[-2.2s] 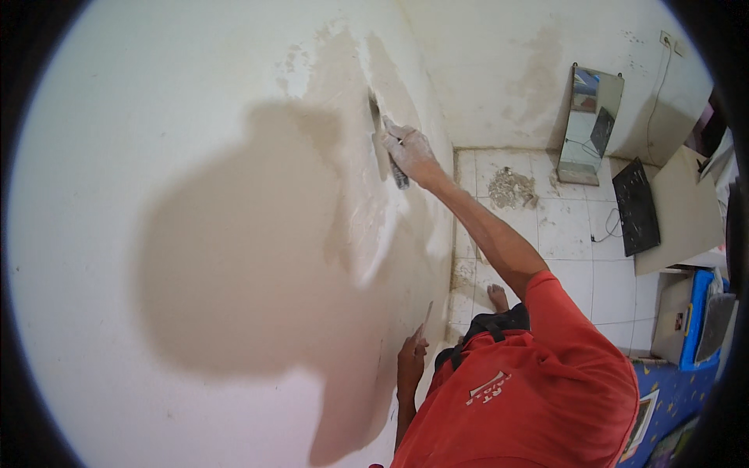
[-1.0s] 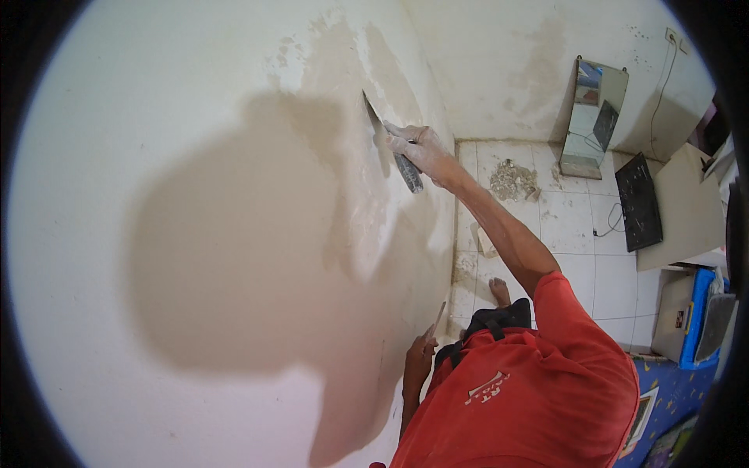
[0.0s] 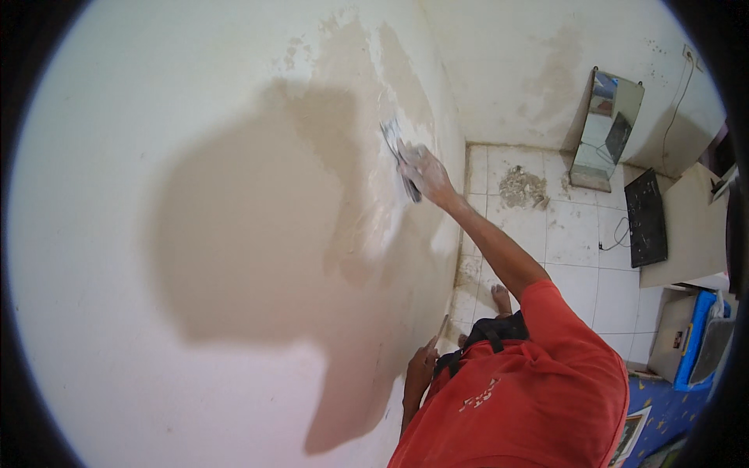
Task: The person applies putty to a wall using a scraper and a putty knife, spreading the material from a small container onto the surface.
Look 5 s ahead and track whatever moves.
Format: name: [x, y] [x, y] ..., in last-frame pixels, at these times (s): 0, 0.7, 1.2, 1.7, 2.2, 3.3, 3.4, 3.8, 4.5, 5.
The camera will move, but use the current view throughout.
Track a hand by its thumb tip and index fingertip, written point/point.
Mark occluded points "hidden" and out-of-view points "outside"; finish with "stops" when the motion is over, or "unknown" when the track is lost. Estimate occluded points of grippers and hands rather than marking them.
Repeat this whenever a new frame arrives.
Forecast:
wide metal scraper with black and orange handle: [399, 158] [397, 141] [428, 175] [385, 171] [393, 126] [375, 203] [375, 161] [353, 204] [359, 204] [360, 218]
right hand: [408, 166]/[402, 142] [395, 143]/[393, 134] [414, 168]/[412, 144] [388, 183]/[389, 159] [396, 128]/[391, 124] [378, 214]/[373, 179] [380, 178]/[381, 144] [363, 217]/[355, 181] [366, 215]/[359, 177] [370, 230]/[361, 196]

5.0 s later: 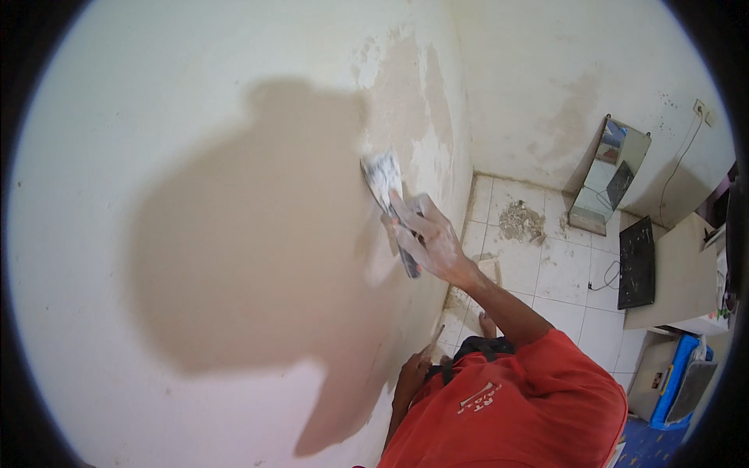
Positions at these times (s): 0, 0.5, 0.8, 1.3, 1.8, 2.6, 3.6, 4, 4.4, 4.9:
wide metal scraper with black and orange handle: [392, 211] [395, 217] [462, 178] [431, 143] [424, 102] [433, 95] [539, 148] [520, 151] [521, 163] [524, 162]
narrow putty knife with dark handle: [429, 349] [429, 347] [431, 342] [457, 319] [466, 310] [468, 307] [491, 189] [503, 190] [499, 193] [495, 197]
left hand: [428, 358]/[428, 357] [425, 357]/[426, 356] [427, 353]/[429, 354] [458, 331]/[456, 320] [468, 319]/[463, 307] [467, 315]/[464, 307] [489, 190]/[496, 192] [498, 195]/[508, 201] [495, 196]/[503, 202] [490, 201]/[499, 206]
right hand: [400, 223]/[397, 190] [405, 234]/[398, 201] [467, 199]/[467, 164] [454, 147]/[437, 120] [445, 99]/[436, 86] [455, 87]/[447, 80] [548, 152]/[530, 149] [539, 159]/[525, 146] [532, 163]/[519, 151] [535, 166]/[521, 152]

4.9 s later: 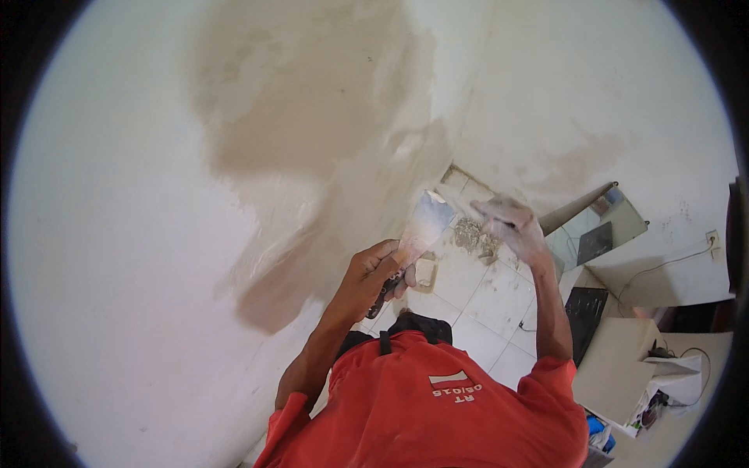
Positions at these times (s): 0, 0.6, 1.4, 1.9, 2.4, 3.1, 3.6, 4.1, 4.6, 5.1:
wide metal scraper with black and orange handle: [480, 212] [479, 211] [431, 66] [440, 73] [416, 70] [406, 81] [421, 76] [401, 181] [389, 264] [378, 342]
narrow putty knife with dark handle: [411, 249] [400, 245] [356, 303] [359, 307] [364, 304] [375, 306] [373, 310] [360, 321] [323, 347] [309, 360]
left hand: [401, 253]/[412, 261] [399, 251]/[408, 245] [355, 308]/[364, 312] [356, 312]/[365, 321] [362, 310]/[370, 319] [370, 312]/[376, 322] [370, 317]/[377, 320] [354, 328]/[362, 334] [320, 352]/[328, 356] [307, 364]/[313, 368]
right hand: [491, 222]/[482, 198] [511, 224]/[489, 200] [457, 82]/[434, 60] [457, 88]/[439, 67] [422, 103]/[416, 67] [412, 112]/[410, 79] [424, 108]/[422, 76] [395, 201]/[397, 176] [387, 279]/[385, 267] [376, 345]/[372, 343]

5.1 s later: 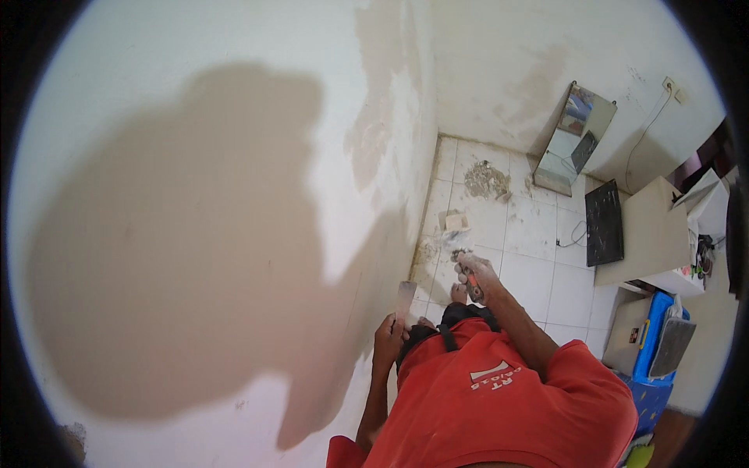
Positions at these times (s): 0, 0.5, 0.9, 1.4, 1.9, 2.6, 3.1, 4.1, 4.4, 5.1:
wide metal scraper with black and orange handle: [461, 255] [433, 250] [425, 260] [416, 286] [415, 289] [414, 289] [416, 289] [472, 265] [491, 247] [462, 234]
narrow putty knife with dark handle: [400, 315] [399, 300] [410, 301] [404, 314] [403, 317] [402, 318] [405, 318] [458, 292] [450, 277] [440, 245]
left hand: [401, 319]/[407, 323] [418, 303]/[415, 295] [427, 302]/[422, 298] [419, 316]/[415, 312] [417, 318]/[414, 315] [417, 321]/[413, 316] [420, 320]/[416, 316] [469, 296]/[466, 294] [457, 278]/[458, 280] [441, 242]/[443, 244]
right hand: [460, 258]/[455, 261] [434, 255]/[422, 259] [451, 245]/[454, 221] [375, 205]/[385, 157] [365, 211]/[376, 164] [362, 206]/[373, 168] [355, 172]/[364, 140] [472, 274]/[466, 282] [491, 255]/[494, 253] [467, 232]/[469, 233]

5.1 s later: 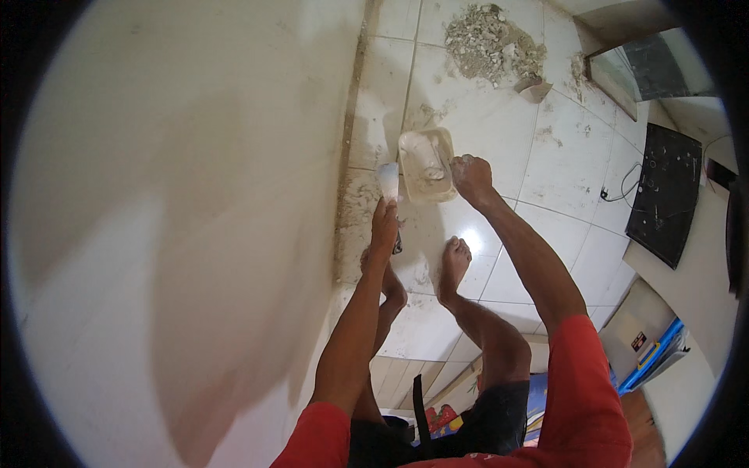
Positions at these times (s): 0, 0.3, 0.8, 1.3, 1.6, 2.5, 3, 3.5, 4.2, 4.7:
wide metal scraper with black and orange handle: [445, 171] [442, 175] [436, 177] [456, 176] [500, 196] hidden hidden hidden hidden hidden
narrow putty knife with dark handle: [391, 204] [402, 195] [406, 195] [384, 200] [395, 224] hidden hidden hidden hidden hidden
left hand: [395, 199]/[400, 197] [404, 193]/[411, 193] [404, 191]/[408, 190] [385, 198]/[390, 198] [398, 230]/[400, 229] unknown
right hand: [458, 170]/[460, 171] [451, 182]/[453, 180] [440, 174]/[441, 172] [475, 182]/[470, 178] [532, 213]/[519, 205] unknown

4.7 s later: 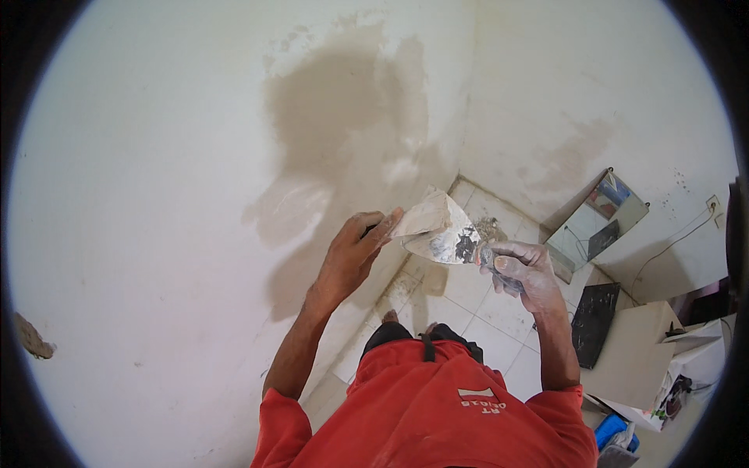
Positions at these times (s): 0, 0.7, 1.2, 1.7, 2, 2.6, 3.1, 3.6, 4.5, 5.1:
wide metal scraper with black and orange handle: [463, 243] [466, 246] [474, 224] [457, 106] [437, 93] [394, 124] [376, 138] [358, 148] [318, 174] [250, 269]
narrow putty knife with dark handle: [390, 223] [375, 223] [355, 255] [336, 306] [322, 319] [310, 374] [299, 395] [305, 390] [310, 376] [316, 378]
left hand: [381, 243]/[398, 211] [370, 236]/[386, 228] [359, 270]/[372, 244] [330, 317]/[339, 309] [314, 331]/[321, 323] [303, 384]/[311, 375] [292, 406]/[300, 395] [298, 400]/[304, 396] [304, 386]/[310, 378] [307, 386]/[314, 378]
right hand: [499, 260]/[487, 252] [502, 260]/[490, 256] [504, 252]/[487, 240] [472, 112]/[461, 116] [444, 99]/[437, 105] [398, 124]/[395, 131] [372, 138]/[369, 154] [353, 149]/[349, 168] [304, 179]/[303, 187] [235, 291]/[250, 281]

